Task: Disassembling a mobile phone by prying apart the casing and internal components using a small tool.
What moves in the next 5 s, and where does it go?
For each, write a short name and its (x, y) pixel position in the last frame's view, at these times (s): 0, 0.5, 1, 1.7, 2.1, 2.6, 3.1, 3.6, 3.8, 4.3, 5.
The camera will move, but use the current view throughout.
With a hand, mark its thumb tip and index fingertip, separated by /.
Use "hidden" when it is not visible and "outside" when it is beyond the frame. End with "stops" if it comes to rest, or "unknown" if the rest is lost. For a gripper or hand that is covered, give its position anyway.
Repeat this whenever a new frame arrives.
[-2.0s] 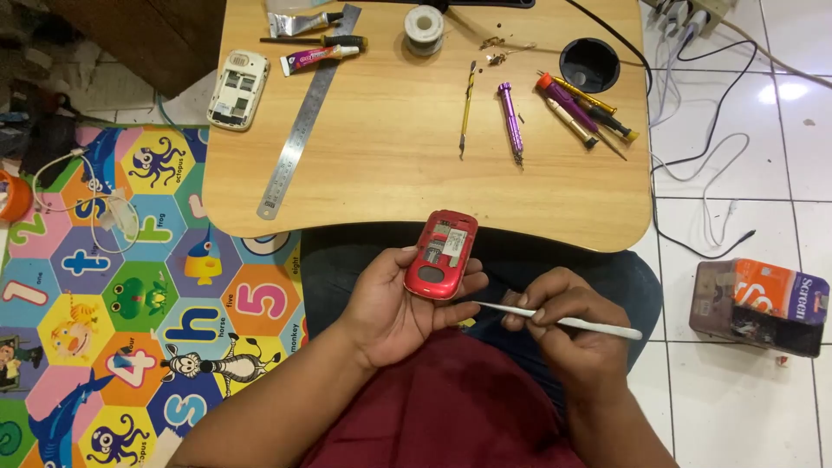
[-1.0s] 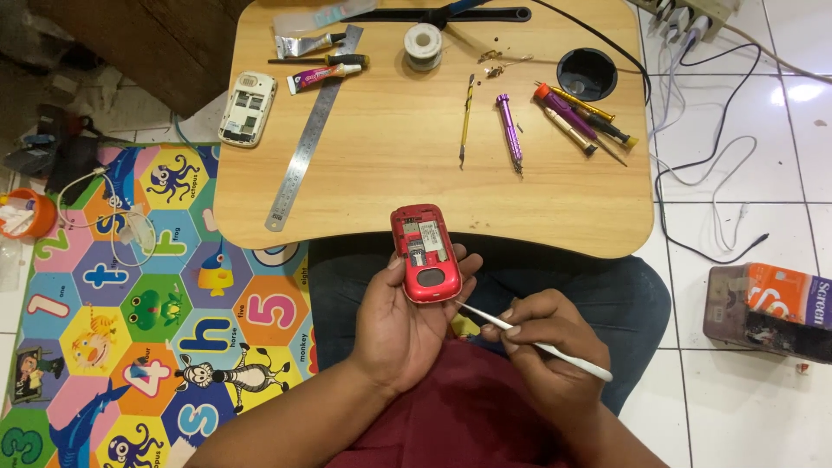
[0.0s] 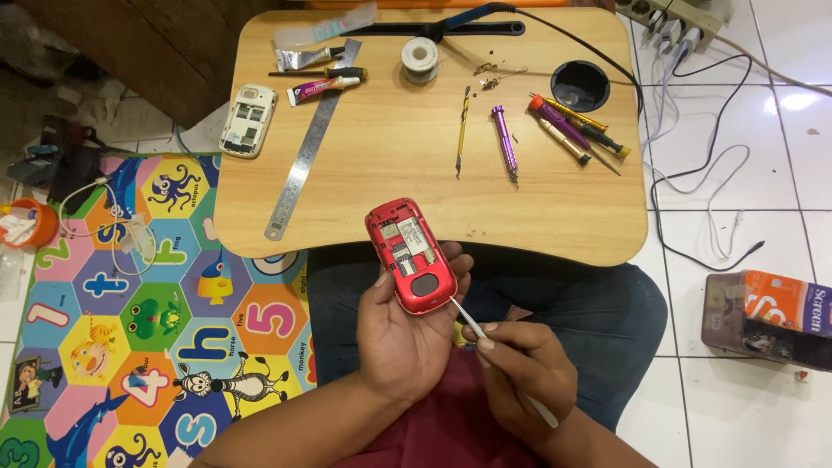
red mobile phone: (411, 256) (409, 256) (406, 257) (416, 257) (429, 260) (436, 260) (437, 258) (430, 262) (431, 268) (429, 269) (449, 280)
metal tweezers: (504, 363) (504, 362) (496, 362) (515, 355) (525, 338) (525, 319) (523, 303) (540, 291) (549, 295) (547, 365) (576, 322)
left hand: (387, 274)/(422, 235) (376, 259)/(425, 233) (374, 261)/(423, 231) (383, 270)/(428, 236) (397, 270)/(443, 245) (407, 266)/(451, 249) (406, 252)/(456, 252) (398, 246)/(444, 249) (401, 249)/(450, 253) (409, 269)/(439, 246) (445, 300)/(461, 248)
right hand: (481, 350)/(479, 346) (480, 347)/(477, 343) (477, 350)/(471, 347) (486, 348)/(475, 335) (501, 342)/(483, 331) (498, 328)/(481, 322) (490, 309)/(479, 310) (507, 300)/(505, 294) (515, 301)/(511, 295) (513, 348)/(512, 338) (545, 335)/(530, 336)

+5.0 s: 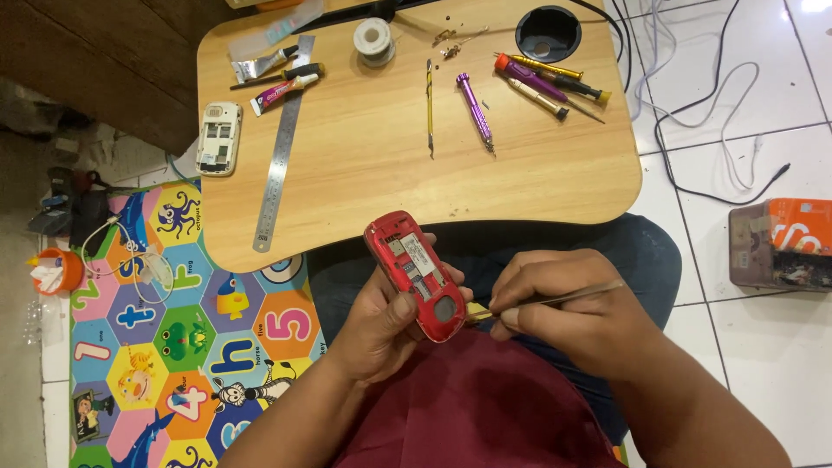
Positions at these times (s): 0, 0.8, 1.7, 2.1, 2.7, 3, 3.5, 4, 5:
red mobile phone: (416, 276) (408, 273) (365, 266) (364, 270) (363, 267) (362, 268) (369, 275) (382, 272) (366, 248)
metal tweezers: (546, 302) (518, 290) (499, 368) (503, 362) (502, 356) (502, 354) (512, 338) (516, 318) (522, 322)
left hand: (407, 299)/(429, 238) (406, 290)/(426, 235) (354, 288)/(368, 222) (360, 295)/(365, 226) (368, 298)/(361, 224) (374, 302)/(360, 223) (392, 314)/(370, 233) (404, 312)/(384, 224) (339, 260)/(378, 214)
right hand: (516, 319)/(498, 323) (489, 311)/(476, 315) (465, 366)/(455, 351) (466, 359)/(460, 343) (467, 352)/(459, 335) (471, 350)/(458, 331) (477, 341)/(458, 329) (479, 333)/(461, 333) (489, 326)/(475, 307)

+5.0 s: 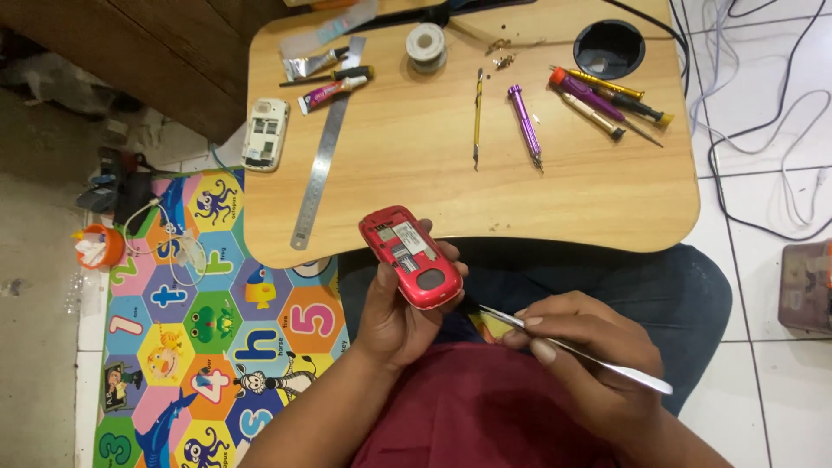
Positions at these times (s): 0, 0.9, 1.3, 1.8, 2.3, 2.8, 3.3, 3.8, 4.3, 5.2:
red mobile phone: (411, 256) (495, 295) (483, 326) (482, 314) (470, 304) (461, 312) (465, 313) (464, 308) (480, 290) (466, 312)
metal tweezers: (575, 348) (566, 306) (567, 293) (566, 291) (571, 284) (647, 321) (650, 331) (637, 348) (639, 344) (559, 342)
left hand: (384, 268)/(424, 222) (475, 327)/(513, 304) (445, 312)/(506, 323) (458, 293)/(474, 263) (470, 353)/(470, 269) (458, 353)/(476, 274) (455, 358)/(483, 277) (449, 354)/(493, 282) (479, 324)/(490, 269) (449, 315)/(488, 285)
right hand: (537, 350)/(525, 329) (524, 306)/(532, 256) (538, 314)/(511, 291) (534, 316)/(521, 265) (556, 298)/(519, 285) (661, 312)/(620, 304) (620, 343)/(631, 322) (603, 356)/(618, 333) (598, 342)/(618, 329) (552, 337)/(518, 315)

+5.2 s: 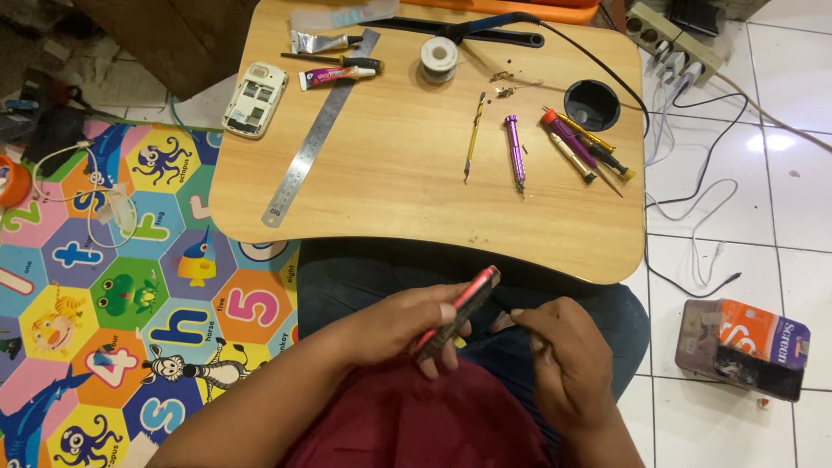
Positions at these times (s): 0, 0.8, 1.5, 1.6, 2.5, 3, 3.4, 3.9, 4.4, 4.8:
red mobile phone: (458, 312) (462, 335) (472, 316) (471, 313) (491, 317) (488, 325) (485, 323) (481, 319) (487, 311) (441, 258)
metal tweezers: (546, 348) (507, 301) hidden hidden (547, 299) (538, 292) (535, 291) (525, 292) (552, 309) (534, 256)
left hand: (446, 312)/(478, 291) (442, 347)/(481, 321) (452, 350)/(456, 337) (448, 347)/(456, 335) (454, 367)/(483, 316) (467, 390)/(470, 336) (470, 385)/(466, 335) (468, 380)/(469, 328) (474, 365)/(479, 271) (442, 308)/(435, 230)
right hand: (538, 344)/(513, 320) (490, 319)/(480, 289) (474, 324)/(476, 281) (474, 324)/(476, 281) (536, 304)/(514, 264) (532, 310)/(499, 264) (512, 325)/(493, 260) (512, 319)/(484, 264) (495, 349)/(533, 253) (543, 252)/(542, 207)

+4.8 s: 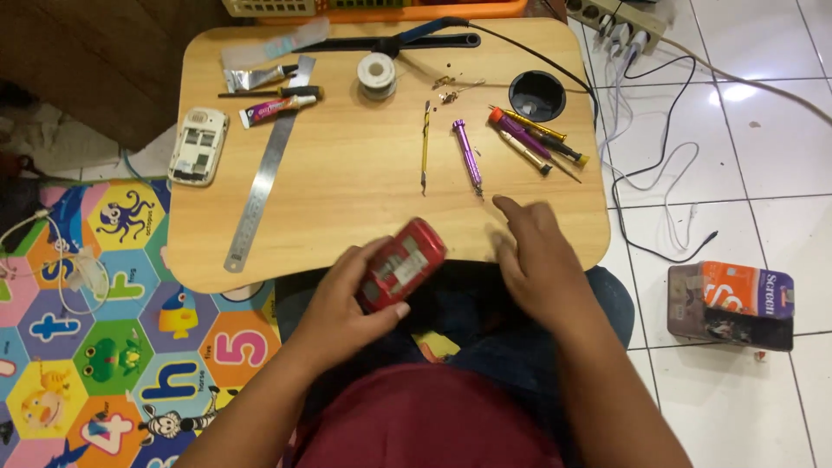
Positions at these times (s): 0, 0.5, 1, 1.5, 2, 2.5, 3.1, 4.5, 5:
red mobile phone: (400, 265) (371, 231) (375, 208) (383, 214) (394, 223) (400, 223) (396, 226) (398, 244) (402, 243)
metal tweezers: (495, 248) (473, 196) (477, 213) (481, 229) stops
thin yellow pry tool: (425, 148) (425, 148) (420, 130) (464, 120) (510, 202) (460, 215) (440, 204) (460, 229) (442, 234)
left hand: (408, 316)/(391, 239) (372, 266)/(354, 201) (364, 226)/(364, 185) (372, 223)/(366, 209) (377, 233)/(376, 216) (382, 244)/(376, 204) (383, 251)/(373, 206) (382, 257)/(384, 233) (384, 259)/(387, 237)
right hand: (502, 243)/(495, 198) (477, 205)/(474, 198) (427, 179)/(428, 159) (481, 180)/(482, 144) (484, 242)/(499, 231) (434, 249)/(441, 234) (412, 235)/(414, 225) (422, 264)/(422, 247) (404, 268)/(403, 255)

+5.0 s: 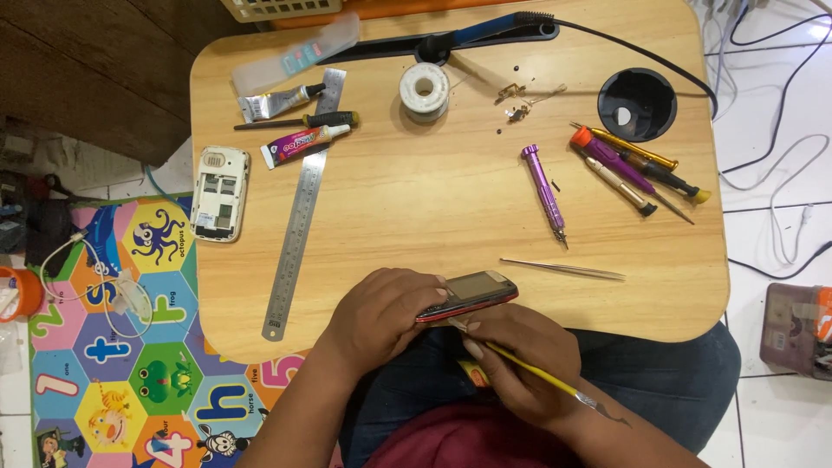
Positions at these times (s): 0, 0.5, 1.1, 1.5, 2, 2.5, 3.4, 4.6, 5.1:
red mobile phone: (462, 296) (463, 296) (466, 296) (466, 297) (463, 298) (463, 297) (464, 294) (457, 287) (468, 274)
thin yellow pry tool: (539, 372) (539, 371) (554, 362) (529, 393) (559, 377) (554, 377) (553, 375) (500, 401) (500, 379)
left hand: (439, 314)/(443, 293) (435, 314)/(444, 296) (440, 314)/(448, 297) (438, 317)/(448, 297) (436, 316)/(445, 301) (438, 313)/(444, 303) (440, 314)/(446, 301) (428, 322)/(433, 300) (436, 342)/(429, 325)
right hand: (468, 344)/(467, 333) (469, 347)/(466, 334) (477, 349)/(483, 332) (488, 355)/(485, 336) (493, 355)/(503, 346) (483, 351)/(496, 344) (485, 348)/(493, 343) (461, 341)/(461, 346) (460, 318)/(456, 321)

